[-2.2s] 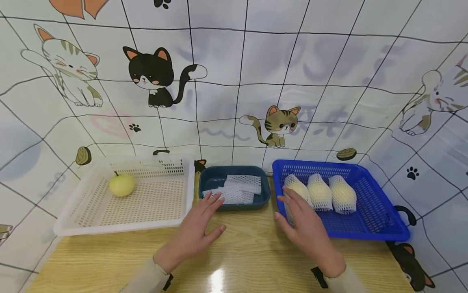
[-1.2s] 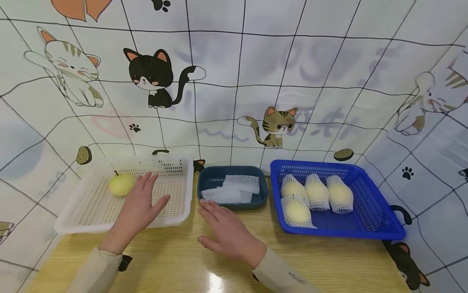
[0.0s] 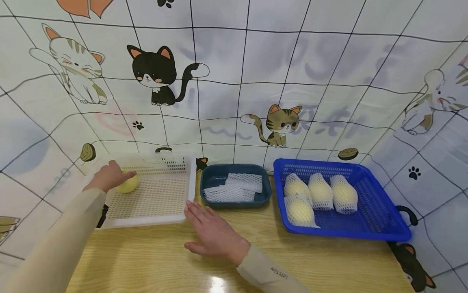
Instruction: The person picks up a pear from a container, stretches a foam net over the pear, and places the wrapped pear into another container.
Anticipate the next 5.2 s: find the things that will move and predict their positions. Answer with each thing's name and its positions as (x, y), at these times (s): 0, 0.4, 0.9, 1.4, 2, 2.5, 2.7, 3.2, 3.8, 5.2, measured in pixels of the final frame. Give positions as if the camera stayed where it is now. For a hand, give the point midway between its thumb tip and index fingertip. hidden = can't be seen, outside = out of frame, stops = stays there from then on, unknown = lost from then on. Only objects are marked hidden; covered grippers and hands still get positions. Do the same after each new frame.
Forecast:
yellow pear: (127, 183) (127, 183) (129, 187) (129, 189) (142, 167) (171, 175) (189, 184) (220, 211) (231, 224) (233, 242)
left hand: (124, 171) (129, 174) (136, 182) (140, 182) (148, 161) (178, 169) (197, 181) (229, 210) (237, 223) (235, 228)
right hand: (187, 227) (187, 227) (187, 227) (185, 228) (191, 225) (227, 202) (237, 197) (247, 199) (241, 218) (247, 222)

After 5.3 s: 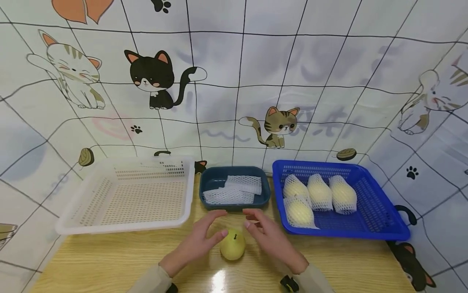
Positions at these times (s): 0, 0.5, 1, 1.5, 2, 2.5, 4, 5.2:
white foam net sleeve: (228, 196) (228, 196) (225, 195) (224, 194) (233, 189) (238, 214) (242, 217) (236, 236)
left hand: (231, 223) (222, 214) (222, 216) (222, 217) (218, 211) (227, 193) (232, 201) (231, 218)
right hand: (246, 217) (244, 191) (244, 190) (238, 189) (255, 185) (257, 196) (246, 206) (248, 225)

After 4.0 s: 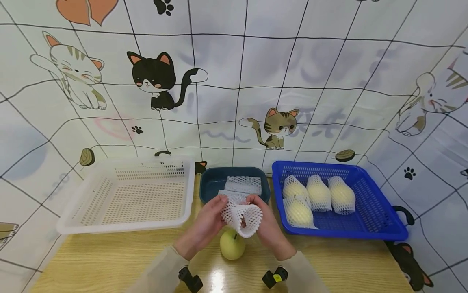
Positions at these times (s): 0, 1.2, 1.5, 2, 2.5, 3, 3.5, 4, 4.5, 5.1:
white foam net sleeve: (242, 216) (237, 236) (236, 239) (236, 241) (236, 243) (236, 242) (236, 241) (237, 240) (238, 243) (237, 244)
left hand: (232, 200) (231, 218) (230, 221) (228, 223) (225, 228) (225, 228) (225, 226) (226, 233) (227, 236) (229, 236)
right hand: (246, 206) (248, 224) (248, 229) (248, 229) (248, 229) (248, 230) (250, 229) (253, 231) (252, 235) (250, 237)

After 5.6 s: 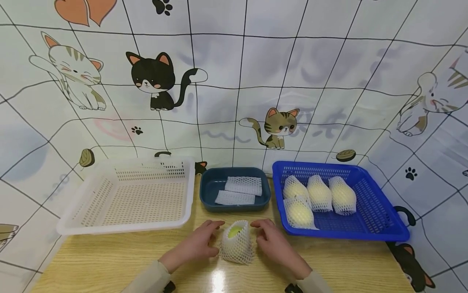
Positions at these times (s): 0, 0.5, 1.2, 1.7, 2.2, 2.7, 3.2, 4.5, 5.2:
yellow pear: (236, 243) (236, 242) (234, 236) (231, 230) (229, 227) (233, 228) (238, 227) (309, 200) (328, 212)
white foam net sleeve: (237, 243) (237, 242) (234, 233) (231, 231) (231, 228) (234, 229) (238, 228) (308, 203) (329, 213)
left hand: (225, 237) (239, 239) (238, 234) (236, 227) (233, 222) (237, 225) (240, 227) (287, 242) (291, 248)
right hand: (257, 232) (244, 239) (244, 237) (247, 238) (247, 241) (248, 217) (246, 216) (313, 192) (330, 203)

